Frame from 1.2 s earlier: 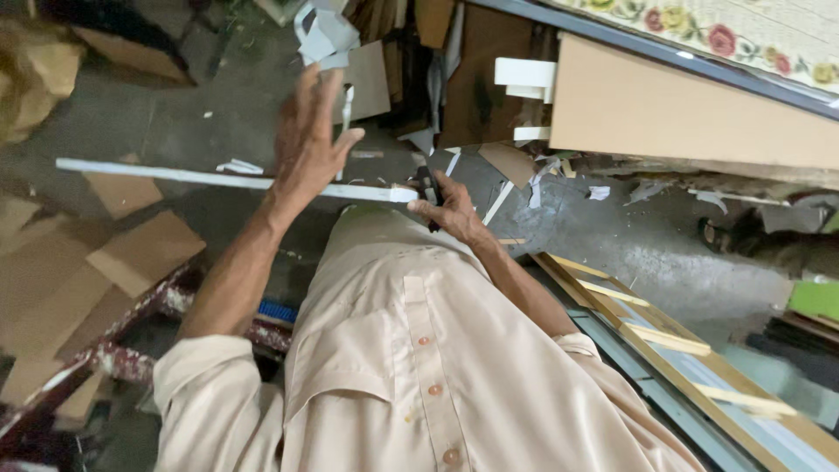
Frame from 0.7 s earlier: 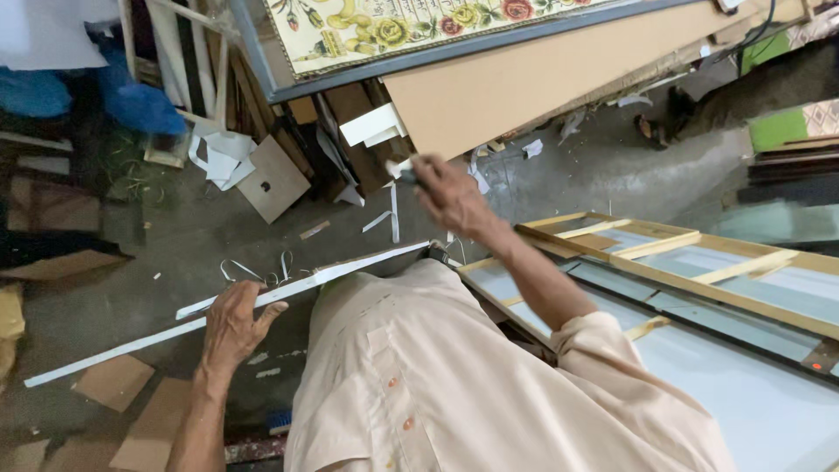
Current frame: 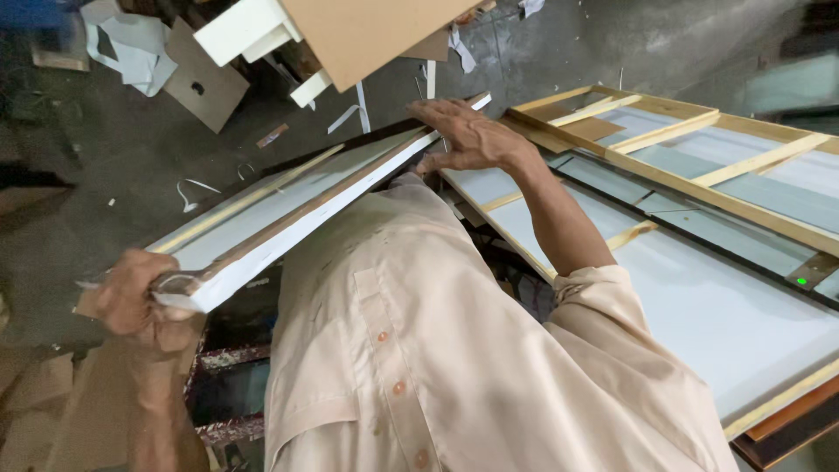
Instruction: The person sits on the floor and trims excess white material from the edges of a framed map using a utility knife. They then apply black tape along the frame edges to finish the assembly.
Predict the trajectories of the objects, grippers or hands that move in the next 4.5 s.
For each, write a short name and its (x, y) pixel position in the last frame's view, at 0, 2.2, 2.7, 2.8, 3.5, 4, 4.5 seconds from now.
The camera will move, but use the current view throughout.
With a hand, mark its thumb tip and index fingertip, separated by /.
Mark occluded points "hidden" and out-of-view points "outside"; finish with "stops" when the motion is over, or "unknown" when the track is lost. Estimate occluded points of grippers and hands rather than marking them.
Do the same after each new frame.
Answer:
framed green map: (308, 203) hidden hidden hidden (452, 55) stops
right hand: (418, 178)/(408, 110) outside outside outside unknown

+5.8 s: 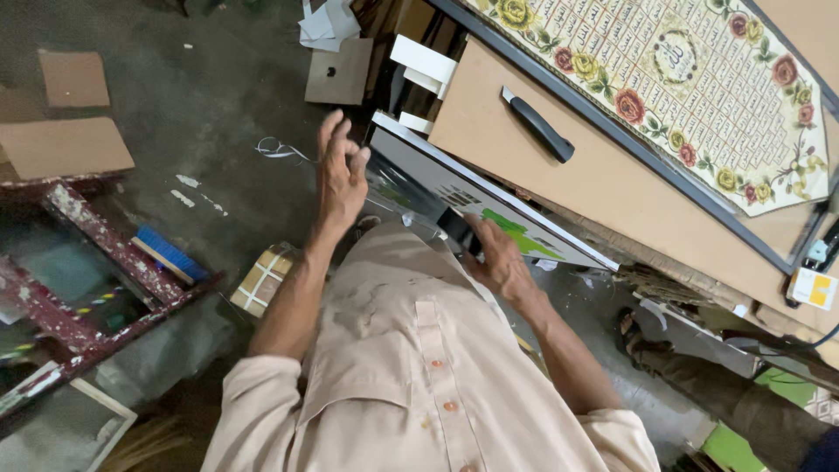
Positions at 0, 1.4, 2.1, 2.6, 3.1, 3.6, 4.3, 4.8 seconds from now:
framed green map: (478, 210) (478, 210) (478, 210) (478, 210) (478, 210) (478, 210) (478, 210) (397, 212)
black tape roll: (460, 231) (464, 226) (469, 226) (474, 223) stops
left hand: (368, 149)/(357, 143) (341, 148)/(334, 155) (340, 152)/(332, 158) (340, 150)/(333, 156) (340, 149)/(334, 156) (351, 160)/(349, 164) (330, 178)/(303, 159) (361, 196)/(363, 158)
right hand: (463, 248)/(462, 208) (467, 233)/(420, 208) stops

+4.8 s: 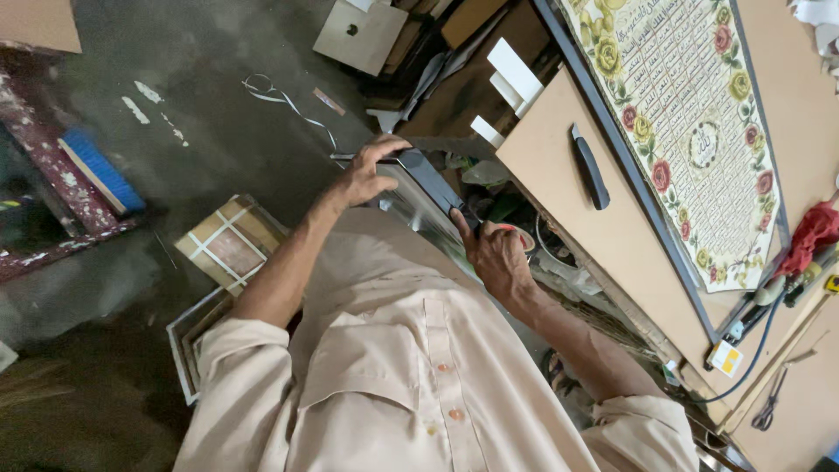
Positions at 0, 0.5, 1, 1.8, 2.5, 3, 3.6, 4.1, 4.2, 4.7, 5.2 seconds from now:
framed green map: (430, 210) (454, 241) (431, 234) (436, 215) (439, 222) (429, 232) (430, 222) (447, 235) (454, 249) (455, 240) (487, 261)
black tape roll: (509, 237) (512, 237) (493, 258) (492, 257) (486, 264) (467, 283) (491, 263) (515, 235) (517, 236) (519, 239) (563, 299)
left hand: (393, 182)/(407, 144) (444, 227)/(461, 201) (372, 196)/(375, 155) (372, 199)/(384, 174) (367, 205)/(384, 166) (357, 225)/(370, 199) (373, 210)/(386, 184) (407, 215)/(421, 190) (430, 229)/(444, 206) (425, 209)/(442, 185) (435, 215)/(463, 193)
right hand: (486, 246)/(457, 210) (488, 242)/(466, 206) (464, 263)/(440, 229) (464, 268)/(437, 231) (456, 271)/(432, 238) (436, 286)/(414, 255) (461, 271)/(434, 238) (483, 247)/(458, 210) (484, 244)/(461, 209) (487, 242)/(461, 207) (528, 302)/(535, 264)

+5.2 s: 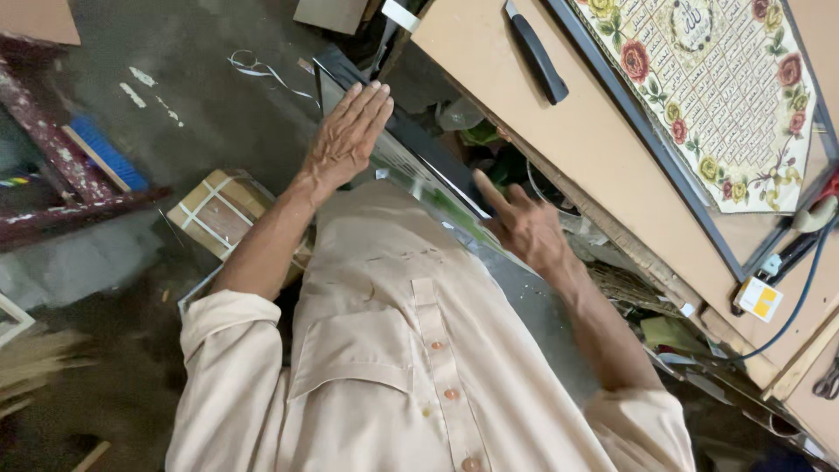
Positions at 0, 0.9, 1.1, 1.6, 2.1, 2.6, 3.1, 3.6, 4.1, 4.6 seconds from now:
framed green map: (426, 177) (448, 194) (445, 191) (426, 170) (440, 170) (459, 177) (462, 175) (465, 173) (440, 142) (436, 174)
black tape roll: (514, 212) (565, 242) (564, 241) (564, 244) (572, 254) (590, 291) (568, 278) (568, 274) (557, 259) (557, 280)
left hand: (365, 131)/(388, 99) (367, 120)/(392, 97) (368, 117)/(392, 98) (452, 195)/(474, 169) (481, 218)/(498, 194) (482, 216)/(498, 193) (481, 214)/(498, 191) (552, 278)/(578, 261) (552, 264)/(583, 248) (436, 181)/(465, 163)
right hand: (477, 221)/(476, 172) (535, 246)/(506, 210) (533, 245)/(503, 211) (531, 244)/(503, 210) (564, 269)/(566, 233) (587, 302)/(601, 282) (568, 291)/(579, 275) (553, 290)/(589, 283) (513, 257)/(541, 251) (509, 260)/(535, 256)

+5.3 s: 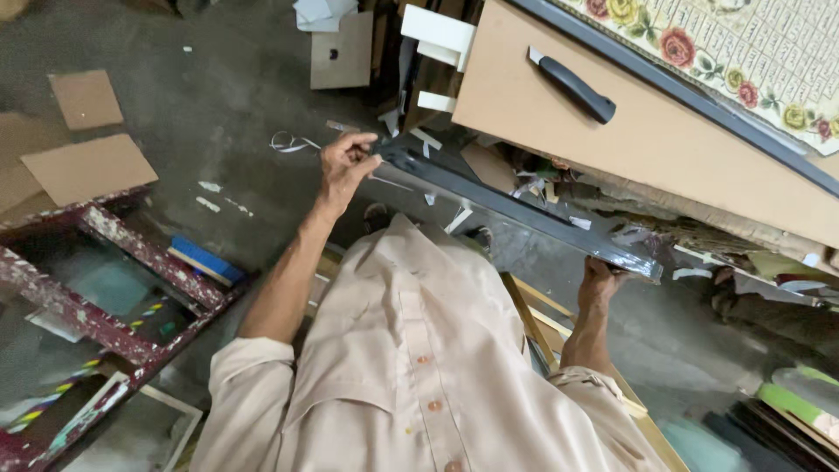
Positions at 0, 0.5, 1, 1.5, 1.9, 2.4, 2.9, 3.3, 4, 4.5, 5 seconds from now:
framed green map: (492, 207) (507, 219) (500, 215) (506, 214) (508, 211) (490, 201) (507, 204) (512, 213) (503, 214) (389, 196) (178, 88)
black tape roll: (642, 267) (649, 269) (648, 268) (651, 275) (647, 272) (643, 262) (644, 260) (654, 262) (656, 256) (577, 232) (316, 76)
left hand: (376, 164)/(372, 145) (386, 162)/(389, 152) (387, 145)/(371, 134) (456, 196)/(465, 171) (500, 231)/(520, 187) (639, 276)/(663, 260) (602, 243)/(616, 225) (416, 169)/(412, 152) (507, 213)/(497, 185) (336, 167)/(322, 140) (149, 53)/(149, 12)
right hand: (594, 257)/(636, 245) (597, 260)/(636, 245) (602, 255)/(636, 246) (600, 257)/(634, 249) (596, 265)/(625, 252) (587, 260)/(615, 245) (620, 258)/(621, 247) (634, 258)/(637, 244) (612, 246)/(625, 236) (516, 239)/(534, 221) (291, 110)/(288, 90)

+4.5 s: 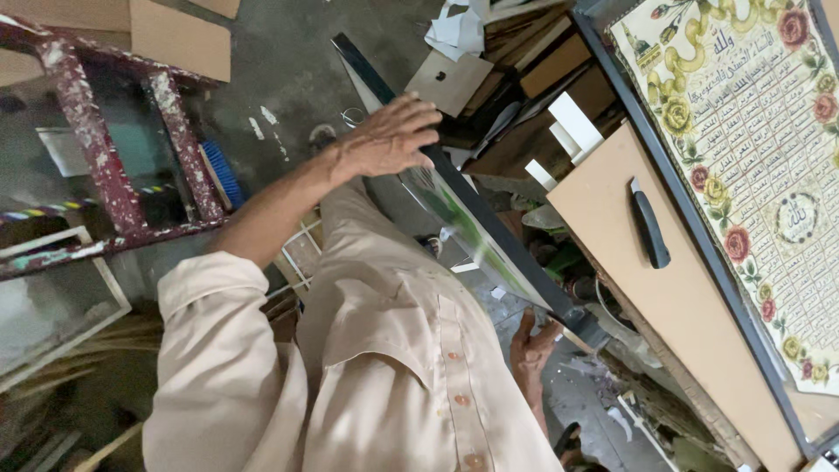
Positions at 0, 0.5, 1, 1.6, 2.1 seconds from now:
framed green map: (452, 216) (343, 30) outside outside outside
black tape roll: (586, 334) (463, 91) outside outside outside
left hand: (429, 168)/(431, 140) outside outside outside outside
right hand: (530, 312)/(553, 306) (422, 103)/(432, 87) outside outside outside

